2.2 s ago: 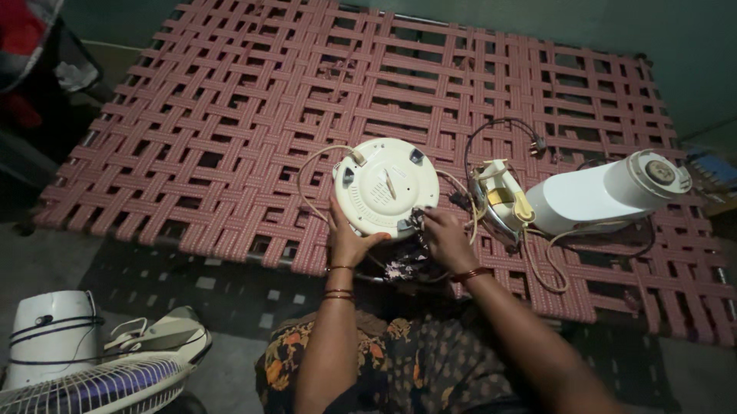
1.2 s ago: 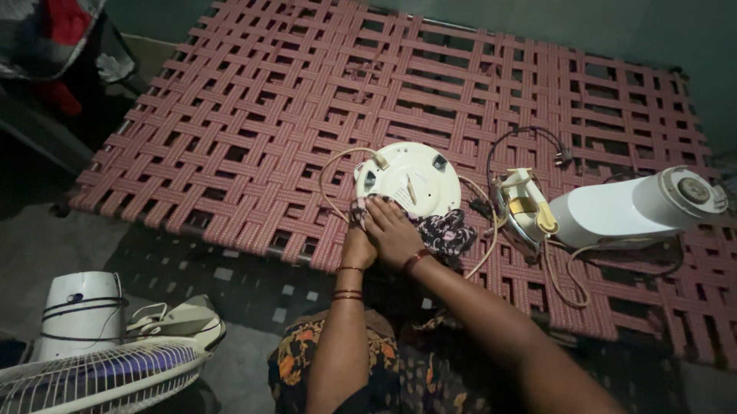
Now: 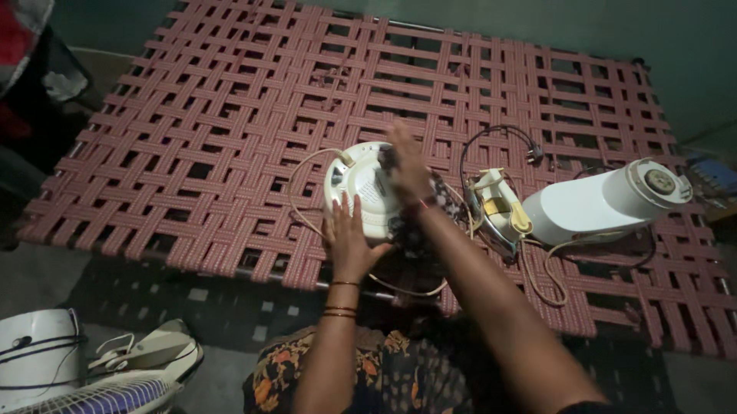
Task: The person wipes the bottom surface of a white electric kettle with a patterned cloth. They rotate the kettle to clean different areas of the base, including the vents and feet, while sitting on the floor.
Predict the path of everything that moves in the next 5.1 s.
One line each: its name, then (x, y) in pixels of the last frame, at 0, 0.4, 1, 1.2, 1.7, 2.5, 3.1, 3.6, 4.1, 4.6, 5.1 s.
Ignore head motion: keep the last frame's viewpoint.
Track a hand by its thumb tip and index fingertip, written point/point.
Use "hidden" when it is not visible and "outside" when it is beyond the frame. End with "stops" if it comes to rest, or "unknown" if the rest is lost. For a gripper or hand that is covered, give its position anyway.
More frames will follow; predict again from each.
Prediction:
white electric kettle pot with cord: (368, 193) (372, 190) (377, 190) (375, 192) (373, 192) (376, 191) (376, 191) (378, 194) (369, 193) (399, 182) (425, 186)
dark floral patterned cloth: (412, 216) (419, 217) (441, 228) (441, 215) (441, 219) (428, 234) (435, 241) (433, 249) (438, 243) (438, 243) (446, 253)
left hand: (390, 248)/(354, 196) (390, 251)/(363, 200) (392, 249)/(364, 200) (392, 249)/(365, 200) (391, 250)/(363, 201) (390, 250)/(364, 202) (392, 248)/(361, 200) (396, 251)/(361, 205) (288, 232)/(290, 226) (351, 221)/(348, 217) (416, 206)/(406, 199)
right hand: (390, 163)/(389, 124) (383, 183)/(385, 157) (453, 184)/(454, 175) (405, 163)/(413, 146) (411, 206)/(418, 190) (408, 228)/(409, 213) (411, 236)/(393, 217) (452, 212)/(452, 197) (376, 233)/(380, 217) (460, 203)/(461, 204) (482, 207)/(482, 212)

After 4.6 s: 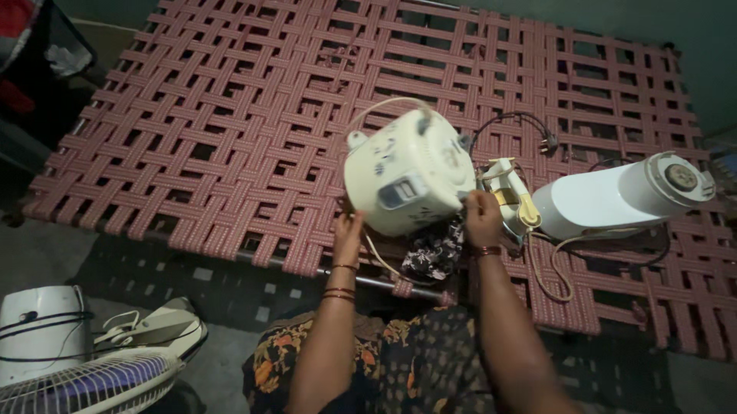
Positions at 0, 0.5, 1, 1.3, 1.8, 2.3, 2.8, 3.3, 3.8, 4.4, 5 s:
white electric kettle pot with cord: (408, 173) (434, 177) (363, 153) (369, 174) (378, 181) (367, 182) stops
dark floral patterned cloth: (435, 251) (453, 248) (452, 240) (468, 238) (507, 252) (521, 262) stops
left hand: (358, 211)/(355, 207) (424, 198)/(415, 191) (401, 204)/(397, 206) (405, 211)/(401, 215) (371, 246)/(362, 214) (376, 227)/(389, 214) (342, 174)/(347, 161) (352, 185)/(346, 168) (316, 185)/(331, 199) (372, 209)/(359, 176) (363, 213)/(331, 207)
right hand: (470, 196)/(470, 197) (491, 200)/(492, 205) (491, 199)/(493, 201) (530, 198)/(533, 200) (572, 220)/(587, 219) (432, 248)/(427, 242) (513, 199)/(498, 193) (577, 102)/(544, 91) (412, 121)/(406, 122) (383, 201)/(386, 195) (401, 158)/(409, 131)

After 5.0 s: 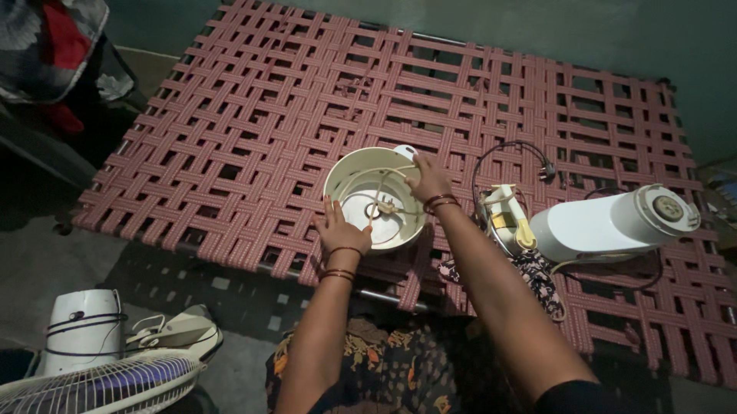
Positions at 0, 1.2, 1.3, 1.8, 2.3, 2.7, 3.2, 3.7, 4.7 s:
white electric kettle pot with cord: (375, 199) (381, 205) (378, 205) (380, 205) (383, 208) (382, 206) (386, 208) (330, 172) (264, 184)
cream and yellow clothes iron: (506, 220) (506, 220) (506, 220) (506, 220) (506, 220) (506, 220) (506, 220) (506, 220) (484, 217)
left hand: (370, 229)/(341, 222) (367, 235)/(352, 227) (360, 237)/(352, 223) (345, 230)/(336, 200) (353, 241)/(359, 216) (350, 240)/(348, 209) (353, 231)/(306, 219) (309, 220)/(305, 224) (247, 216)/(259, 223)
right hand: (407, 178)/(416, 153) (422, 221)/(419, 211) (417, 227)/(412, 216) (426, 172)/(422, 178) (392, 257)/(393, 253) (388, 235)/(389, 235) (420, 223)/(425, 208) (418, 194)/(437, 174) (498, 227)/(501, 213)

